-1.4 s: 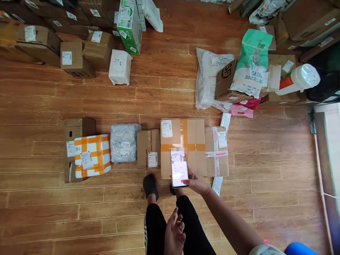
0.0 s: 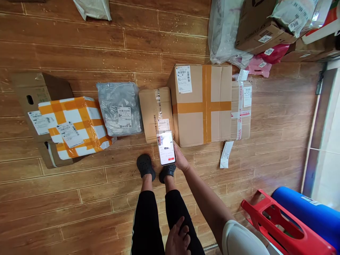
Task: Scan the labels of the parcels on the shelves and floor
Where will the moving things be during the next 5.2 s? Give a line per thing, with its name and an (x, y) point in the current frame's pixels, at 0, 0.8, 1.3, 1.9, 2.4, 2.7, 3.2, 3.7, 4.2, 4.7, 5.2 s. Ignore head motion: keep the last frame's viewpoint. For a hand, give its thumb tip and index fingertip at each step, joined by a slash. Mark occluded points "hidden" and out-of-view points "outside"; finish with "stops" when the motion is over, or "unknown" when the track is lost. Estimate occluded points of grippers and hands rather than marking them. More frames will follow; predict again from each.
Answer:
smartphone with lit screen: (166, 148) (166, 148) (164, 154) (148, 168) (116, 140) (116, 134) (114, 135) (108, 136) (94, 139) (76, 151) (77, 160)
left hand: (175, 224)/(183, 218) (176, 223)/(183, 218) (175, 221)/(182, 216) (162, 215)/(164, 205) (129, 213)/(135, 206) (121, 213)/(132, 204) (122, 214)/(132, 206) (120, 214)/(132, 205) (122, 212)/(133, 205) (114, 211)/(124, 206) (120, 214)/(130, 208)
right hand: (174, 145)/(167, 142) (173, 147)/(167, 143) (168, 172)/(166, 151) (154, 173)/(151, 160) (122, 135)/(122, 133) (121, 130)/(121, 128) (121, 130)/(119, 128) (105, 148)/(113, 131) (90, 156)/(100, 134) (68, 171)/(85, 144) (69, 182)/(85, 154)

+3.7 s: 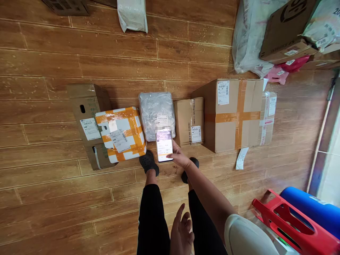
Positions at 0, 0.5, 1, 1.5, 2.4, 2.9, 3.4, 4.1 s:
smartphone with lit screen: (165, 145) (160, 148) (149, 159) (147, 167) (119, 171) (115, 168) (113, 169) (113, 184)
left hand: (183, 212)/(183, 204) (183, 210)/(184, 204) (174, 209)/(177, 205) (177, 212)/(181, 207) (176, 212)/(183, 215) unknown
right hand: (166, 156)/(166, 139) (163, 164)/(161, 143) (152, 177)/(151, 152) (150, 186)/(149, 160) (123, 168)/(121, 163) (120, 163)/(118, 161) (116, 166)/(116, 161) (118, 204)/(115, 173)

